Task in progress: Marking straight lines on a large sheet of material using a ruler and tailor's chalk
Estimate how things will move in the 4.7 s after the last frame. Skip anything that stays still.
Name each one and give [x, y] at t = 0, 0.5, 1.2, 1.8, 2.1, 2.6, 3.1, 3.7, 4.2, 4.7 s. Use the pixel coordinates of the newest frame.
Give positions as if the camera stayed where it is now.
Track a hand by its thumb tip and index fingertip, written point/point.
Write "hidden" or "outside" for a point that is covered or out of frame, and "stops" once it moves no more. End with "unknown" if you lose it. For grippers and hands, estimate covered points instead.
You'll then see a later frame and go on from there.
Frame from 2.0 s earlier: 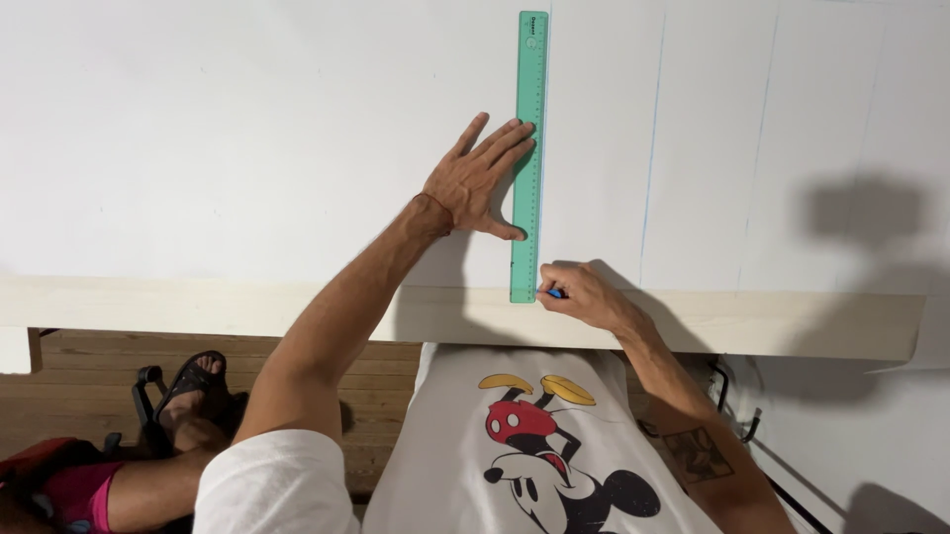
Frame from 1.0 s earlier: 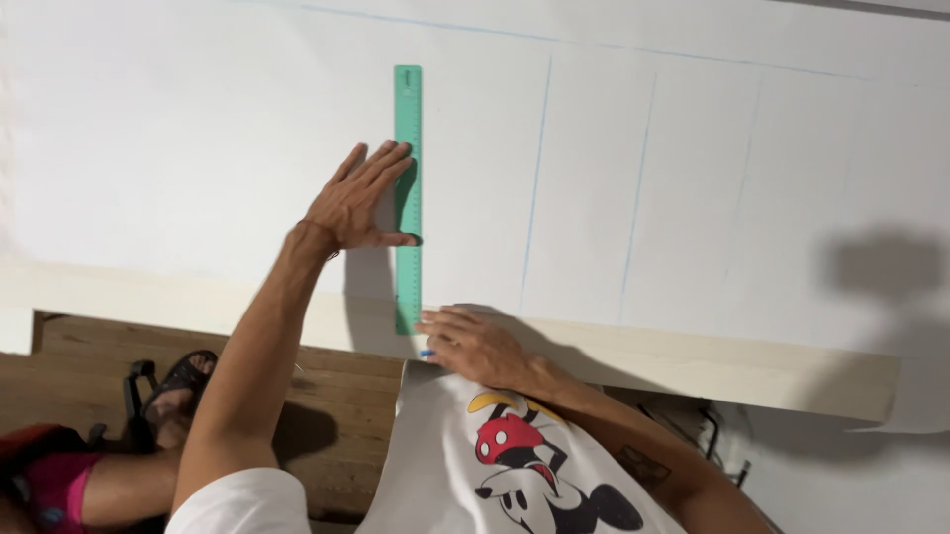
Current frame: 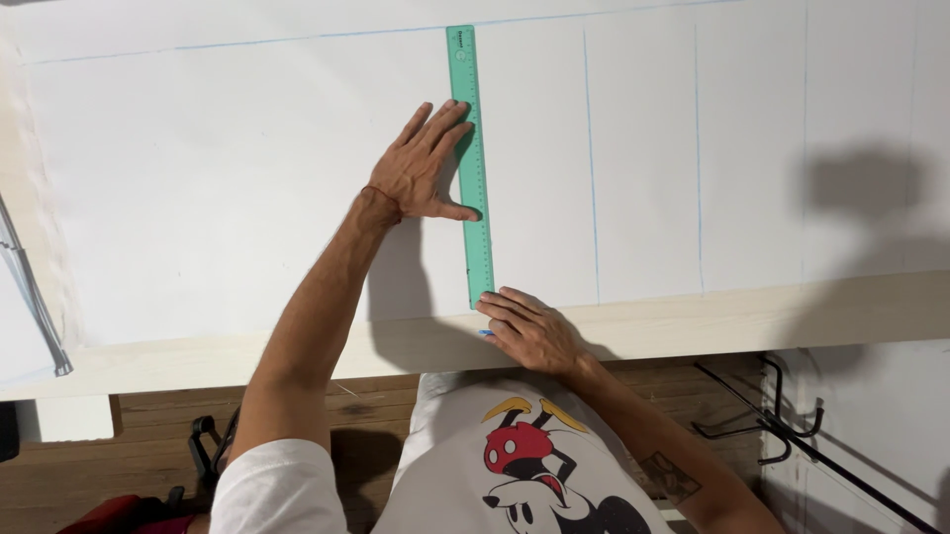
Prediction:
blue tailor's chalk: [485, 332] [486, 332] [487, 330] [487, 331] [525, 210] [489, 21] [479, 19] [491, 141] [508, 286] [512, 281]
right hand: [481, 333]/[491, 323] [482, 331]/[493, 322] [482, 335]/[494, 324] [482, 335]/[492, 323] [525, 213]/[526, 205] [495, 16]/outside [476, 17]/[478, 14] [482, 147]/[491, 139] [495, 287]/[500, 281] [510, 287]/[513, 277]

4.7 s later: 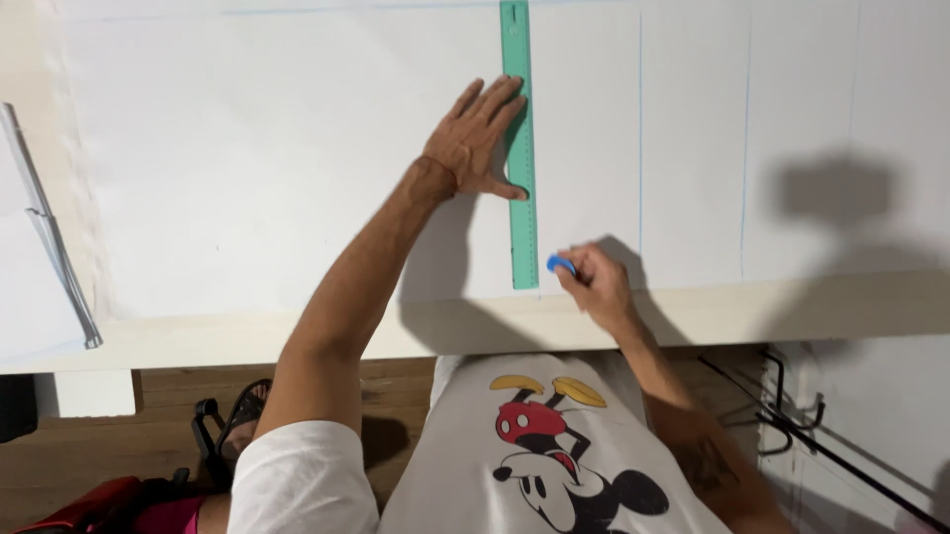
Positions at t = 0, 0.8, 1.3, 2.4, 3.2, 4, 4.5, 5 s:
green plastic ruler: [520, 144] [400, 195] [404, 147] stops
blue tailor's chalk: [560, 264] [451, 353] [426, 317] [426, 316] [423, 1] outside [431, 143] [455, 240]
left hand: [526, 203]/[524, 97] [412, 249]/[397, 147] [411, 204]/[401, 95] [417, 207]/[409, 98] [408, 204]/[403, 93] [411, 206]/[403, 94] stops
right hand: [558, 269]/[560, 260] [451, 357]/[453, 343] [430, 319]/[429, 308] [424, 321]/[432, 310] outside outside [419, 142]/[430, 138] [445, 246]/[451, 239]

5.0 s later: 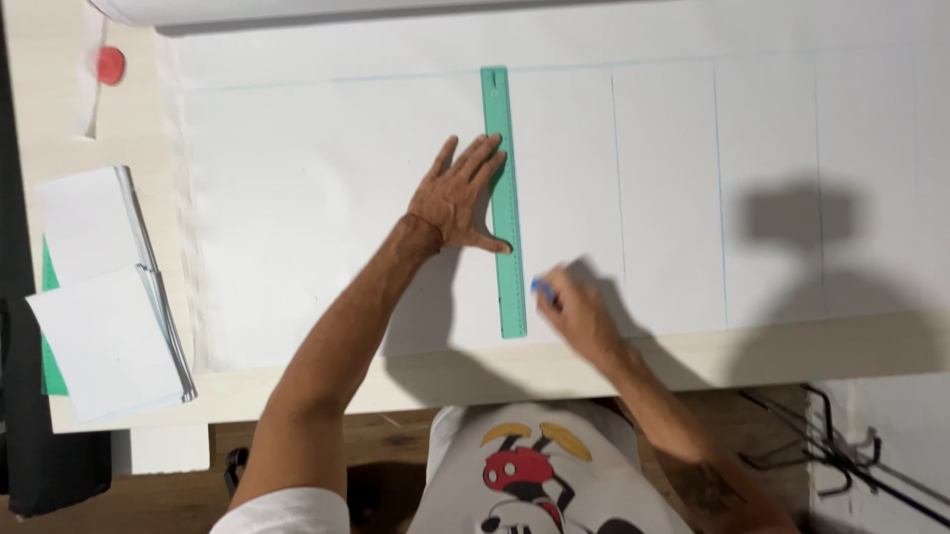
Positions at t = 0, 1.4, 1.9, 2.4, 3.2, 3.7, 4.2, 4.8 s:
green plastic ruler: [505, 202] [505, 205] [503, 199] [501, 213] [500, 216] [396, 261] [392, 224] [388, 218]
blue tailor's chalk: [543, 289] [548, 234] [534, 289] [535, 313] [570, 326] [495, 392] [412, 383] [411, 379]
left hand: [513, 256]/[504, 156] [510, 257]/[506, 157] [509, 256]/[503, 149] [509, 274]/[502, 170] [504, 276]/[500, 172] [407, 316]/[387, 218] [398, 278]/[393, 180] [401, 264]/[391, 172]
right hand: [534, 295]/[539, 288] [549, 239]/[556, 230] [531, 295]/[539, 293] [531, 317]/[540, 314] [569, 332]/[577, 324] [495, 400]/[491, 387] [411, 389]/[419, 379] [410, 384]/[418, 372]

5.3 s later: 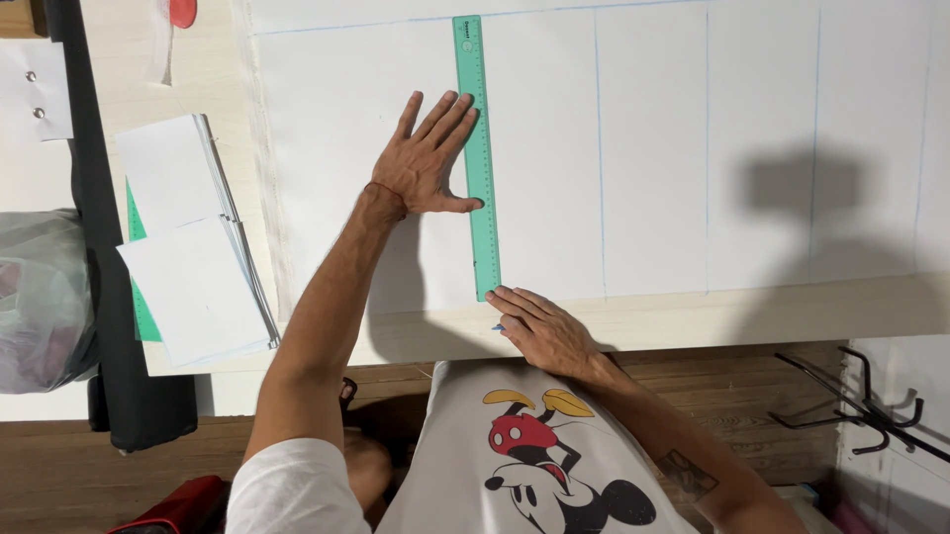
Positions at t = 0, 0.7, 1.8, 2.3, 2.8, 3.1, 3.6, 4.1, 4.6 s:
green plastic ruler: [478, 159] [480, 160] [476, 156] [477, 153] [477, 153] [477, 155] [478, 151] [480, 151] [479, 187]
blue tailor's chalk: [499, 326] [500, 327] [494, 8] [490, 13] [481, 20] [488, 25] [502, 195] [510, 236] [518, 273]
left hand: [483, 210]/[475, 109] [489, 213]/[479, 110] [485, 208]/[473, 103] [484, 206]/[472, 102] [484, 209]/[473, 104] [484, 211]/[474, 105] [485, 205]/[477, 103] [488, 204]/[478, 103] [492, 245]/[481, 142]
right hand: [501, 325]/[503, 317] [500, 329]/[505, 317] [493, 7]/[500, 5] [484, 13]/[494, 7] [478, 18]/[490, 12] [481, 29]/[492, 25] [493, 196]/[502, 185] [506, 287]/[509, 276] [511, 281]/[517, 267]

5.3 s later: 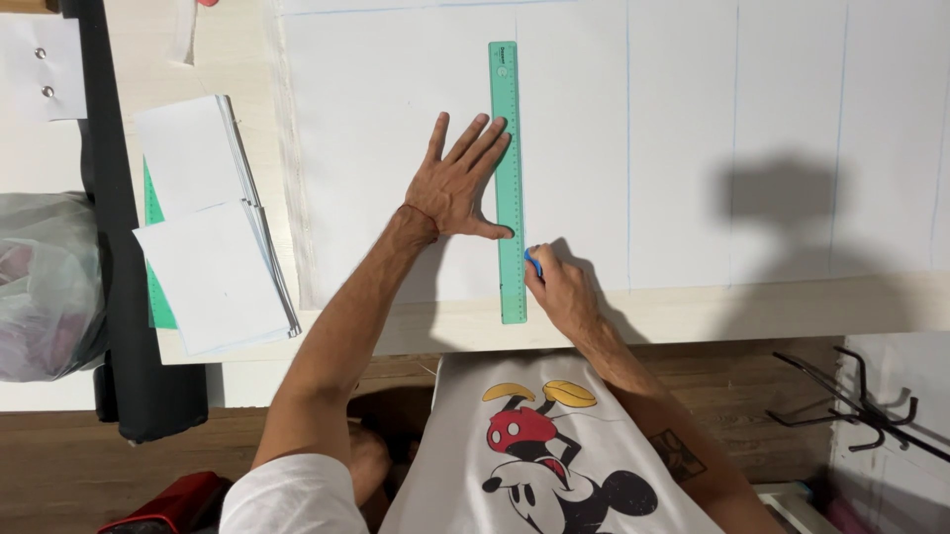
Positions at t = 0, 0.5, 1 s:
blue tailor's chalk: [533, 264] [533, 285] [575, 275]
right hand: [526, 266]/[534, 259] [523, 285]/[530, 277] [573, 281]/[579, 275]

